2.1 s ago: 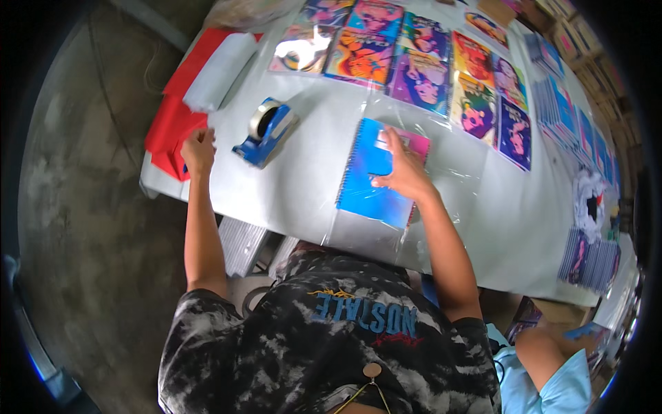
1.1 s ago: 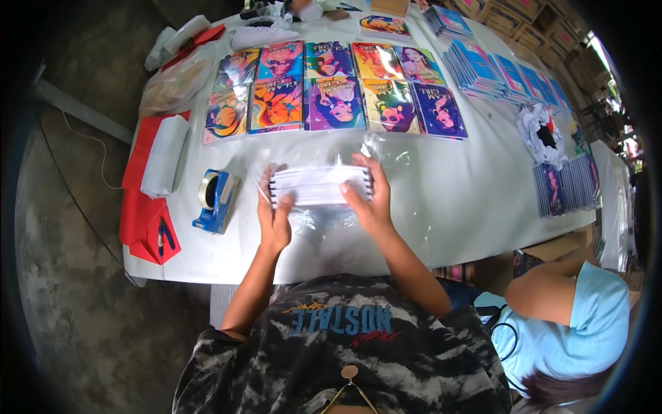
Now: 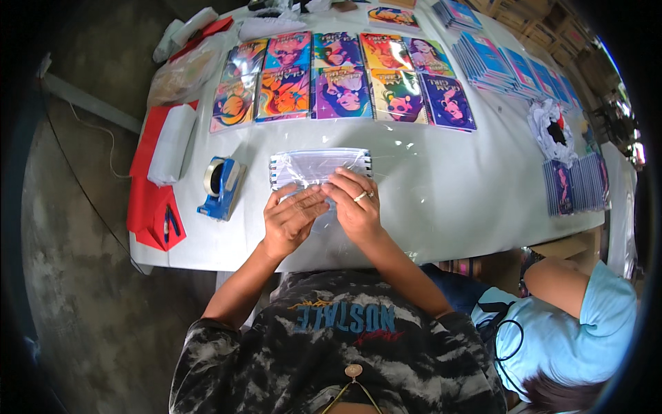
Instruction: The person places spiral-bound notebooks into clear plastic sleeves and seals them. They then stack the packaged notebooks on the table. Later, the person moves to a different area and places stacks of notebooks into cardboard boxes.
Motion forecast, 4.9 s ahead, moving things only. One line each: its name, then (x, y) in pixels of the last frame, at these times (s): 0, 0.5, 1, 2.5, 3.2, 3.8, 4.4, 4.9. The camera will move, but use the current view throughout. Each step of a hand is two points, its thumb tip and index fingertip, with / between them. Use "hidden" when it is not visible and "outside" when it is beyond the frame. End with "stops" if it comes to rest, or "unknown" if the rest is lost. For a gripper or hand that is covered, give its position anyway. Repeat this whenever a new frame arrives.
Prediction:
plastic-wrapped bundle of notebooks: (321, 174) (329, 174) (331, 176) (302, 183) (312, 172) (309, 169) (317, 172) (320, 169)
left hand: (315, 209)/(322, 207) (212, 197)/(221, 205) (204, 189)/(219, 191) (133, 144)/(158, 112) (330, 192)/(311, 156) (307, 180)/(318, 163) (216, 201)/(220, 207) (221, 178)/(235, 188)
right hand: (333, 192)/(330, 187) (340, 188)/(340, 193) (342, 192)/(340, 199) (318, 236)/(316, 213) (329, 198)/(333, 167) (327, 179)/(327, 164) (326, 184)/(323, 187) (328, 183)/(326, 188)

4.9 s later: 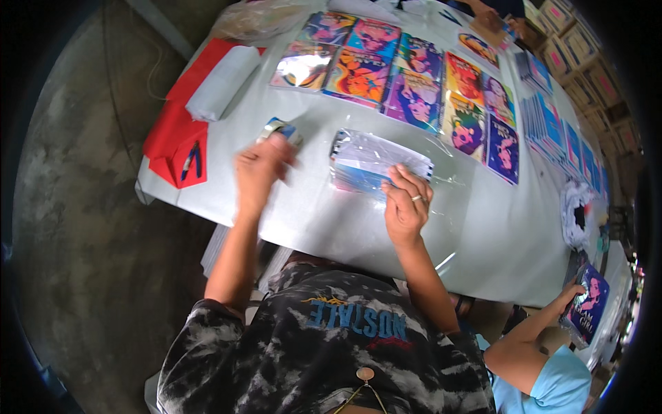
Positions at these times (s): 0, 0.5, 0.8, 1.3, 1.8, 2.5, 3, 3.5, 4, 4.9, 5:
plastic-wrapped bundle of notebooks: (380, 166) (364, 164) (361, 174) (400, 178) (519, 243) (516, 257) (516, 257) (516, 257) (516, 257) hidden hidden
blue tape dispenser: (281, 137) (281, 137) (281, 137) (246, 142) (236, 141) stops
dark violet notebook: (503, 149) (503, 149) (503, 149) (503, 149) (503, 149) (502, 137) (375, 186) (384, 187) stops
cream and green notebook: (464, 126) (464, 126) (464, 126) (464, 126) (464, 126) (464, 126) (464, 126) (455, 127) (519, 156) (442, 216) (459, 209)
purple and pink notebook: (413, 99) (413, 99) (413, 99) (413, 99) (413, 99) (413, 99) (413, 99) (413, 99) (413, 99) (419, 42) (367, 117)
left hand: (281, 138)/(290, 153) (342, 196)/(331, 208) (303, 165)/(300, 170) (260, 127)/(255, 125) (352, 206)/(346, 173) (422, 109)/(401, 88) (423, 115)/(408, 98) (435, 119)/(415, 88) (439, 120)/(420, 87) (387, 54)/(390, 52) (348, 108)/(365, 100)
right hand: (388, 184)/(386, 189) (358, 185)/(375, 135) (338, 171)/(361, 146) (402, 184)/(426, 145) (509, 270)/(523, 257) (512, 143)/(521, 143) (402, 217)/(391, 207) (453, 136)/(482, 135) (525, 196)/(535, 185) (451, 238)/(455, 230) (467, 232)/(472, 221)

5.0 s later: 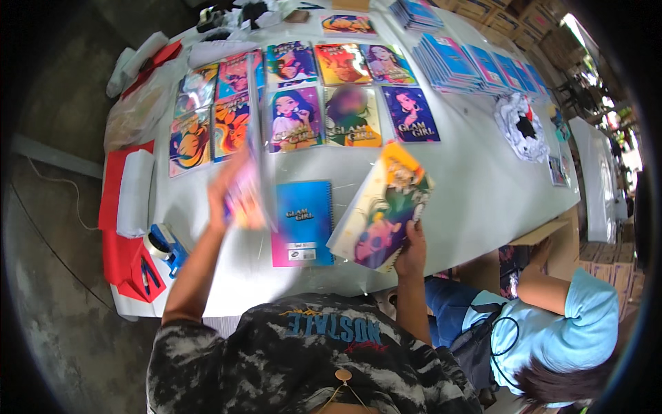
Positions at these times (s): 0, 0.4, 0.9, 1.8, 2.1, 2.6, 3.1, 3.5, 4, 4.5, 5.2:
cream and green notebook: (384, 210) (308, 228) (310, 227) hidden hidden hidden hidden hidden hidden hidden hidden
purple and pink notebook: (251, 176) (273, 245) (273, 245) hidden hidden hidden hidden hidden hidden hidden hidden
orange and blue notebook: (232, 127) (232, 127) (242, 108) (292, 235) (292, 235) (292, 235) (292, 235) hidden hidden hidden hidden
notebook with golden-haired girl: (190, 142) (190, 142) (190, 142) (185, 148) (185, 179) (285, 223) (171, 201) (298, 237) (297, 232) (297, 232) hidden
teal and navy notebook: (291, 63) (291, 63) (291, 63) (282, 67) (285, 70) (283, 61) (309, 146) hidden hidden hidden hidden
pink and blue notebook: (236, 75) (236, 75) (236, 75) (236, 75) (236, 75) (236, 75) (236, 75) (236, 75) (236, 75) (259, 123) (312, 227)
glossy purple and green notebook: (197, 90) (197, 90) (197, 90) (197, 90) (197, 90) (197, 90) (197, 90) (197, 90) (193, 92) (150, 92) (234, 211)
teal and navy notebook: hidden hidden hidden hidden hidden hidden (290, 80) (277, 93) stops
left hand: (231, 178)/(244, 157) (235, 184)/(237, 162) (247, 110)/(246, 108) (205, 142)/(191, 136) (197, 169)/(199, 166) (262, 246)/(270, 233) (160, 217)/(133, 213) (263, 247)/(278, 235) (216, 96)/(198, 93) (172, 124)/(171, 118) (220, 216)/(220, 212)
right hand: (407, 223)/(408, 207) (342, 222)/(351, 202) (330, 96)/(336, 87) (293, 83)/(316, 68) (301, 74)/(315, 73) (300, 69)/(306, 68) (350, 163)/(350, 160) (354, 220)/(359, 213) (268, 68)/(279, 66) (255, 19)/(256, 11) (341, 206)/(352, 199)

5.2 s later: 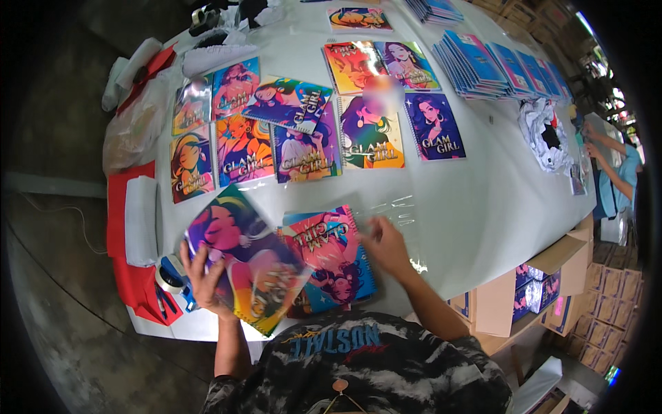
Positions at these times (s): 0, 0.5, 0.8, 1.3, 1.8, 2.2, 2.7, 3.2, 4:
pink and blue notebook: (329, 259) (346, 243) (346, 243) hidden hidden hidden hidden hidden hidden
glossy purple and green notebook: (246, 259) (312, 262) (315, 260) hidden hidden hidden hidden hidden hidden
red and yellow notebook: (355, 66) (351, 66) (348, 54) (372, 198) (332, 263) (331, 260) (334, 262) (334, 262) (355, 268)
lavender and green notebook: (408, 66) (408, 66) (408, 66) (408, 66) (408, 66) (406, 67) (389, 109) (360, 99) (308, 259)
left hand: (232, 263)/(230, 259) (278, 283)/(291, 267) (276, 270)/(278, 254) (312, 216)/(348, 204) (303, 262)/(273, 241) (329, 282)/(311, 255) (296, 247)/(271, 220) (306, 272)/(291, 250) (307, 270)/(274, 252)
right hand: (360, 236)/(371, 226) (360, 88)/(354, 83) (369, 53)/(367, 46) (483, 186)/(483, 162) (359, 299)/(348, 286) (401, 83)/(411, 72) (388, 84)/(381, 72) (381, 114)/(373, 106) (342, 252)/(335, 245)

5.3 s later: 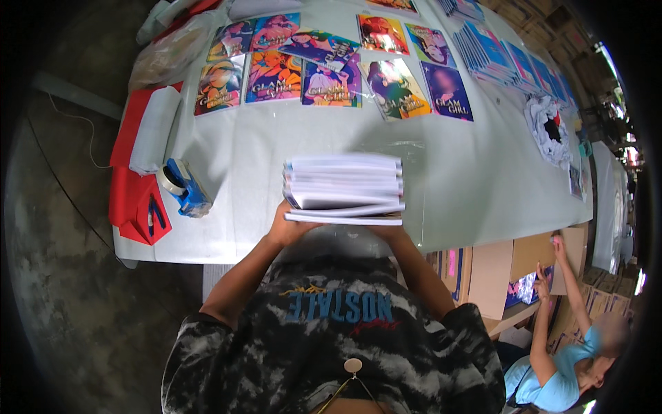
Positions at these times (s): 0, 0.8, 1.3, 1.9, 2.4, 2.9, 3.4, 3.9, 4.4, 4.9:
lavender and green notebook: (343, 217) (322, 166) stops
stack of spiral notebooks: (343, 189) (322, 168) (322, 168) (322, 168) (322, 168) (327, 167) (326, 169) (328, 166) (324, 167) (321, 171)
clear plastic wrapping sheet: hidden (321, 177) (322, 178) (340, 176) (339, 172) (334, 173) (332, 170) (328, 170) (324, 178) (323, 175)
left hand: (322, 217)/(318, 199) (263, 179)/(251, 174) (237, 165)/(236, 166) (277, 171)/(274, 174) (316, 169)/(307, 179) (314, 182)/(320, 144) (318, 49)/(304, 42) (319, 161)/(310, 135) (250, 223)/(236, 212) (193, 228)/(201, 225)
right hand: (354, 216)/(361, 196) (396, 189)/(406, 181) (409, 176)/(416, 172) (396, 173)/(406, 186) (369, 168)/(373, 177) (323, 178)/(327, 181) (319, 180)/(326, 184) (317, 180)/(322, 178) (326, 193)/(327, 193) (333, 187)/(321, 137)

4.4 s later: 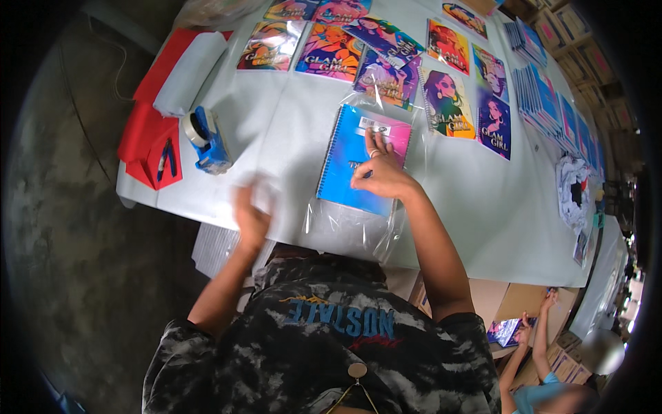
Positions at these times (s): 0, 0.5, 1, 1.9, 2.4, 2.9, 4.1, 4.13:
stack of spiral notebooks: (364, 160) (360, 164) (367, 163) (372, 190) (413, 213) stops
clear plastic wrapping sheet: (361, 172) (361, 169) (368, 171) (370, 194) (400, 212) stops
left hand: (270, 193)/(259, 178) (207, 181)/(216, 180) (340, 173)/(310, 166) (319, 140)/(338, 124) (336, 130)/(340, 97) (316, 128)/(320, 129) (270, 188)/(270, 117) (289, 197)/(283, 125)
right hand: (355, 186)/(356, 186) (364, 182)/(368, 129) (369, 193)/(385, 130) (397, 152)/(422, 144) (509, 219)/(531, 197) (414, 201)/(451, 147) (409, 180)/(417, 145) (404, 178)/(412, 140)

